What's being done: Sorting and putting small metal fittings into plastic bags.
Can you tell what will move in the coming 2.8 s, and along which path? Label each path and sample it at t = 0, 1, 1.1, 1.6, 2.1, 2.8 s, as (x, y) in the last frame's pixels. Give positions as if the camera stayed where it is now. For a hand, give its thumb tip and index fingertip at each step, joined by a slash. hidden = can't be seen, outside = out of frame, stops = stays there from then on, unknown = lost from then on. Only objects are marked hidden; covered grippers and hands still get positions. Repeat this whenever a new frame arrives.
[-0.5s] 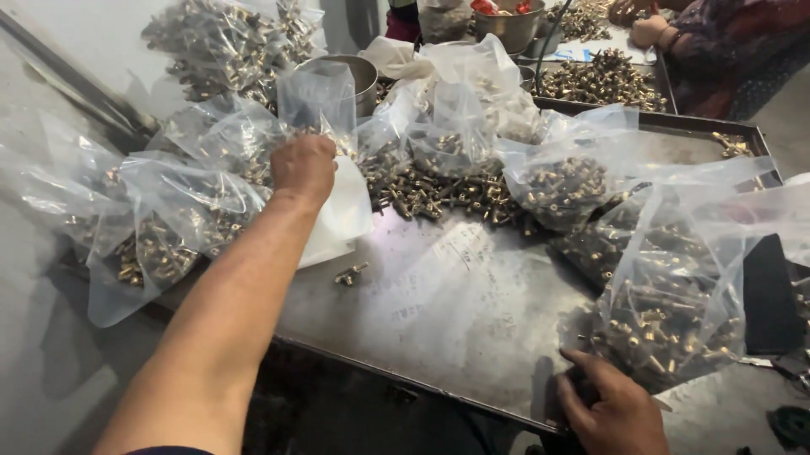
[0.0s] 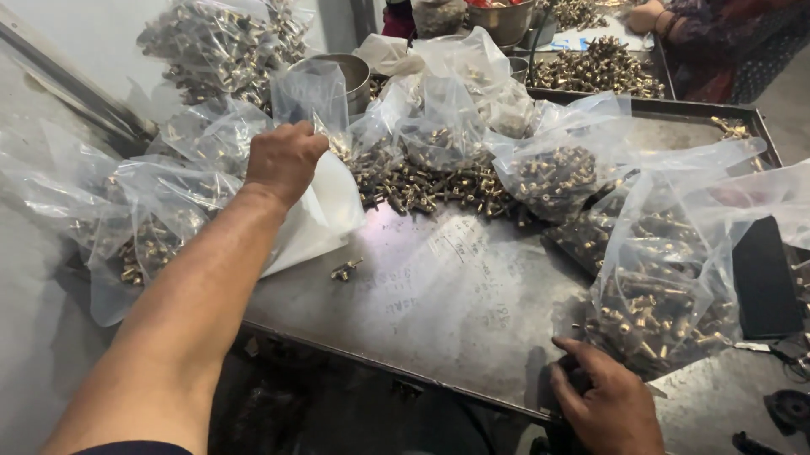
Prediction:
empty clear plastic bag: (319, 209) (338, 211) (339, 211) (305, 173) (434, 263) (466, 354)
left hand: (308, 149)/(315, 154) (333, 164)/(337, 155) (332, 159)/(336, 156) (269, 72)/(257, 75) (437, 155)/(423, 138) (430, 257)/(420, 240)
right hand: (550, 370)/(559, 340) (554, 368)/(563, 341) (556, 368)/(565, 339) (556, 364)/(566, 337) (453, 397)/(528, 273) (588, 352)/(575, 323)

